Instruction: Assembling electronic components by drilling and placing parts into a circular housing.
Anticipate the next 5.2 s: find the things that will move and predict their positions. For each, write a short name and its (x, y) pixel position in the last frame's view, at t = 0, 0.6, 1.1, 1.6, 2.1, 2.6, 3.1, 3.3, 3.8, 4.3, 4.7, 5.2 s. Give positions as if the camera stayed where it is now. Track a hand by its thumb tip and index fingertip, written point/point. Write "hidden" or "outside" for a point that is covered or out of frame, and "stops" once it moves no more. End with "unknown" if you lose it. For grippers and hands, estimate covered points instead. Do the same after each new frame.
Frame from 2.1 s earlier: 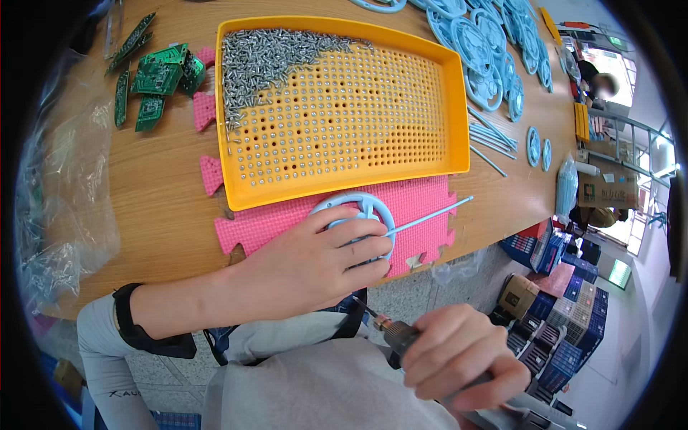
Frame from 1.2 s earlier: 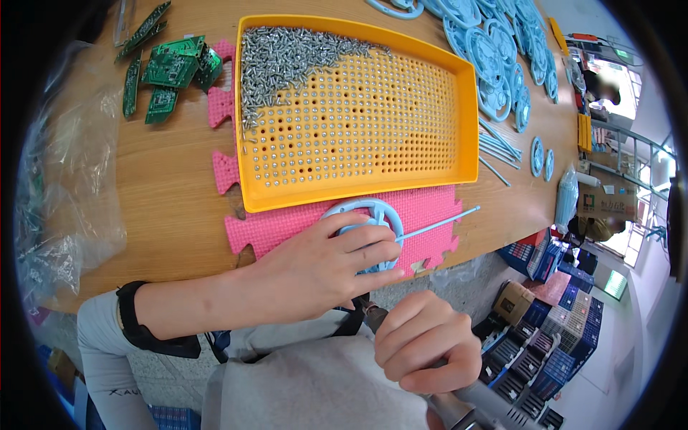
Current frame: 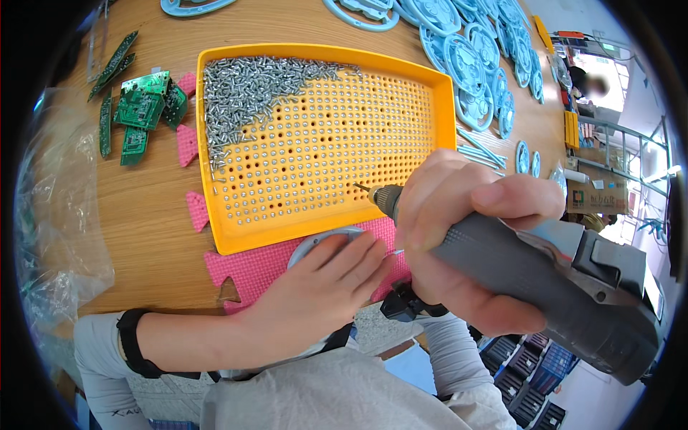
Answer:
gray electric screwdriver: (521, 269) (541, 293) (505, 327) (492, 337) (542, 345) (541, 300) (568, 237) stops
assembled blue toy steering wheel with rod: (331, 261) (325, 259) (322, 259) (322, 257) (328, 253) (159, 407) hidden hidden hidden hidden hidden hidden
blue circular housing base: (362, 8) (362, 8) (362, 8) (362, 8) (362, 8) (362, 8) (362, 8) outside (312, 275) (285, 276) (285, 276) (298, 275)
green and brown circuit board: (105, 127) (105, 127) (105, 127) (105, 127) (105, 127) (105, 127) (105, 127) (105, 127) (105, 127) (105, 127) (114, 114) (162, 262)
thin blue plastic rod: (475, 180) (475, 180) (475, 180) (475, 180) (475, 180) (475, 180) (475, 180) (475, 180) (459, 201) (430, 237) (382, 290) (374, 305)
left hand: (350, 304)/(382, 269) (356, 292)/(371, 260) (358, 303)/(370, 271) (358, 304)/(364, 271) (356, 300)/(374, 264) (197, 429)/(172, 382) (348, 24)/outside (350, 22)/outside (259, 238)/(278, 204) (221, 255)/(221, 247) (121, 116)/(109, 93) (131, 250)/(125, 231)
right hand: (500, 372)/(473, 196) (570, 386)/(575, 258) (511, 389)/(504, 306) (473, 402)/(474, 312) (499, 382)/(481, 303) (511, 320)/(480, 210) (460, 197)/(465, 178) (454, 185)/(463, 177) (446, 171)/(454, 162) (479, 202)/(478, 200) (341, 280)/(357, 250) (331, 289)/(350, 252)

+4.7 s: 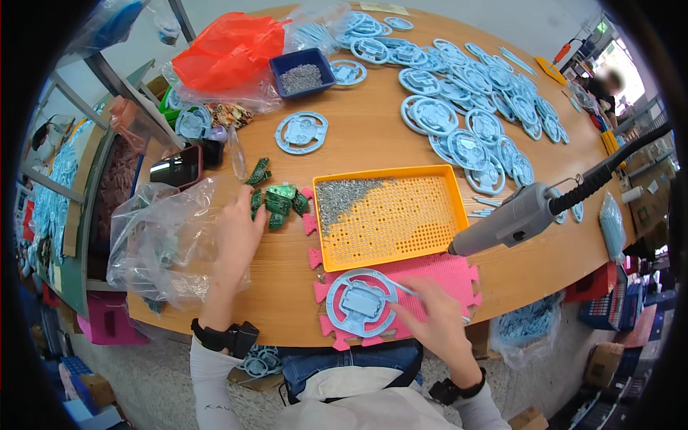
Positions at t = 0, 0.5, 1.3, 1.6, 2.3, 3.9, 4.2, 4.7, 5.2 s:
gray electric screwdriver: (505, 223) (505, 223) (505, 223) (505, 223) (505, 223) (505, 223) (507, 226) (476, 231) (457, 217)
blue circular housing base: (361, 302) (372, 310) (364, 313) (362, 313) (363, 315) (372, 312) (372, 315) stops
green and brown circuit board: (256, 202) (280, 291) (359, 317) (362, 314) (363, 314) (373, 311) stops
thin blue plastic rod: (414, 295) (421, 321) (405, 300) (405, 299) (440, 308) (422, 295) stops
left hand: (260, 205)/(250, 190) (260, 279)/(258, 268) (358, 326)/(358, 314) (356, 325)/(362, 314) (366, 339)/(363, 313) (373, 331)/(368, 306) (375, 335)/(370, 311) stops
right hand: (397, 303)/(404, 281) (394, 318)/(408, 294) (390, 306)/(393, 289) (387, 305)/(392, 287) (429, 313)/(422, 299) (419, 308)/(424, 294) (484, 242)/(523, 195) (520, 302)/(487, 194) (500, 274)/(466, 181)

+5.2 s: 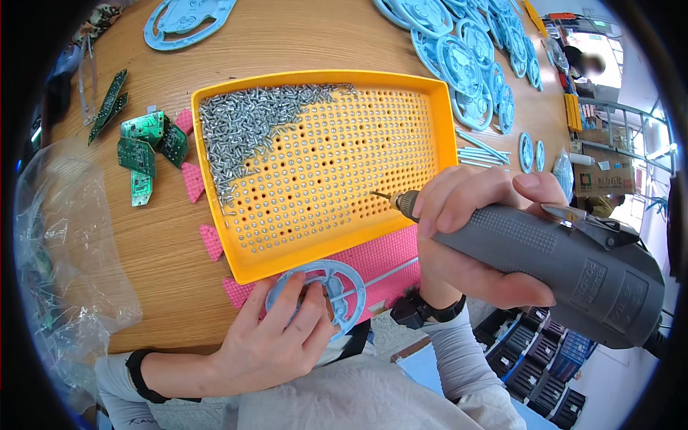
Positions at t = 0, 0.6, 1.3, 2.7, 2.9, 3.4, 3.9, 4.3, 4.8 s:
gray electric screwdriver: (537, 256) (536, 319) (434, 401) (537, 245) (532, 252) (529, 357) (423, 424) (403, 424) (436, 428)
green and brown circuit board: (321, 302) (325, 305) (325, 300) (323, 302) (322, 300) (316, 298) (320, 289) stops
left hand: (323, 329)/(310, 308) (324, 328)/(317, 304) (322, 334)/(322, 301) (321, 328)/(313, 310) (321, 328)/(311, 311) (324, 324)/(325, 301) (327, 321)/(340, 286) stops
right hand: (542, 328)/(540, 164) (544, 420)/(606, 276) (409, 420)/(429, 393) (549, 312)/(537, 165) (536, 317)/(522, 167) outside/(578, 356) outside/(405, 422) outside/(384, 426) outside/(403, 418)

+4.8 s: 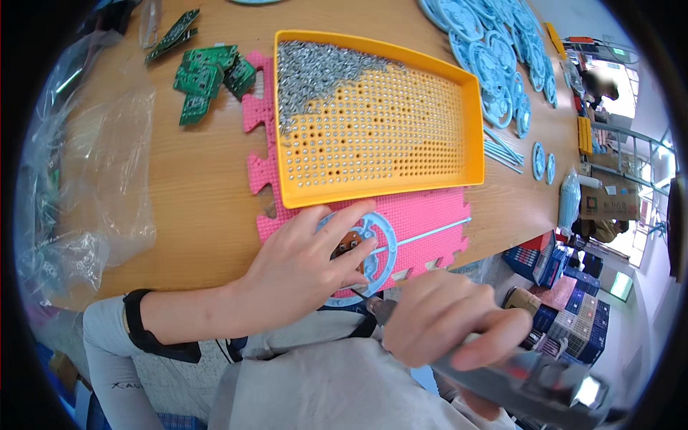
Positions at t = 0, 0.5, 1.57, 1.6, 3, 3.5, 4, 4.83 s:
gray electric screwdriver: (484, 365) (560, 196) (482, 379) (481, 378) (566, 222) (558, 189) (532, 330) (474, 339)
thin blue plastic rod: (423, 234) (419, 234) (423, 234) (422, 233) (422, 234) (417, 234) (423, 247) (455, 234)
left hand: (351, 285)/(366, 244) (347, 286)/(354, 249) (347, 276)/(356, 246) (347, 275)/(356, 245) (349, 282)/(356, 249) (347, 282)/(353, 249) (349, 289)/(356, 254) (341, 280)/(348, 261)
right hand: (449, 381)/(447, 360) (574, 251)/(551, 120) (493, 397)/(478, 369) (482, 398)/(473, 366) (587, 280)/(581, 147) (560, 241)/(533, 112) (553, 409)/(581, 305) (417, 350)/(433, 313)

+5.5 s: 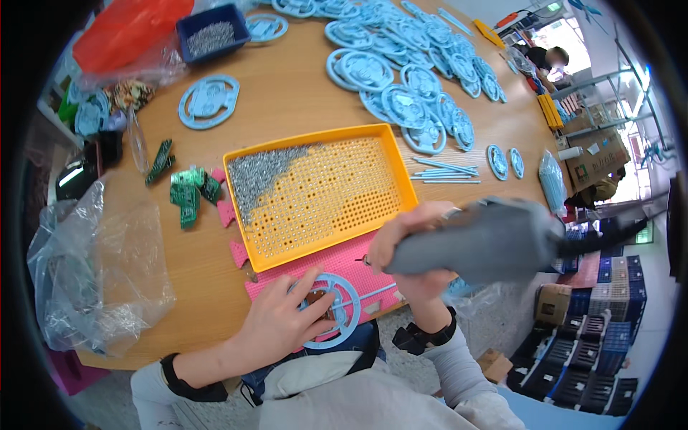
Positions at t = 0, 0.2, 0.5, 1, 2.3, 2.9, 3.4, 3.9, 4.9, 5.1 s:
gray electric screwdriver: (473, 242) (439, 223) (477, 191) stops
blue circular housing base: (325, 310) (320, 309) (320, 306) (318, 303) (325, 309) (327, 309) (327, 310) (322, 310) (338, 305) (337, 293)
thin blue plastic rod: (376, 292) (379, 288) (386, 274) (375, 258) (382, 258) (381, 260) (379, 263) (377, 265) (415, 273) (392, 251)
blue circular housing cover: (404, 106) (404, 106) (404, 106) (508, 210) (312, 315) (309, 317) (307, 317) (308, 318) (335, 304) (338, 297)
left hand: (328, 325)/(328, 298) (322, 326)/(325, 299) (322, 318)/(323, 293) (324, 318)/(320, 295) (295, 328)/(285, 290) (296, 326)/(291, 288) (296, 326)/(293, 289) (308, 316)/(299, 289) (307, 332)/(323, 296) (316, 327)/(348, 310)
right hand: (446, 285)/(399, 210) (456, 231)/(382, 188) (402, 134)/(407, 101) (522, 195)/(516, 178) (336, 325)/(303, 309) (338, 327)/(303, 312) (340, 327)/(304, 310) (318, 342)/(281, 294) (358, 311)/(339, 280) (366, 303)/(347, 289)

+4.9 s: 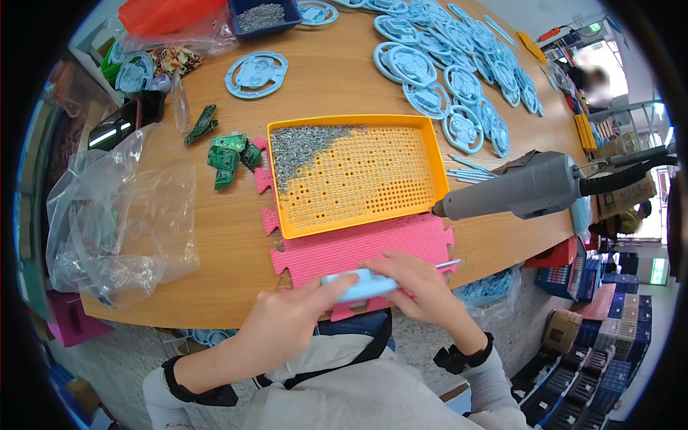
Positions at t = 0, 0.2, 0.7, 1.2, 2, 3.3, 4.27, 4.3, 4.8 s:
gray electric screwdriver: (514, 189) (514, 189) (514, 198) (489, 211) (468, 200) (449, 271) (481, 192) stops
blue circular housing base: (360, 287) (361, 276) stops
thin blue plastic rod: (441, 266) (421, 241) (414, 248) (407, 254) (406, 256) (421, 242) (417, 249) stops
left hand: (325, 310)/(348, 275) (335, 307)/(370, 294) (347, 307)/(385, 292) (352, 309)/(380, 283) (354, 312)/(381, 285) (353, 314)/(379, 288) stops
right hand: (378, 297)/(365, 263) (387, 290)/(372, 273) (481, 208)/(492, 144) (516, 274)/(461, 165) (484, 265)/(431, 157) (400, 287)/(412, 262) (514, 248)/(459, 141) (514, 248)/(458, 141) (508, 254)/(455, 143)

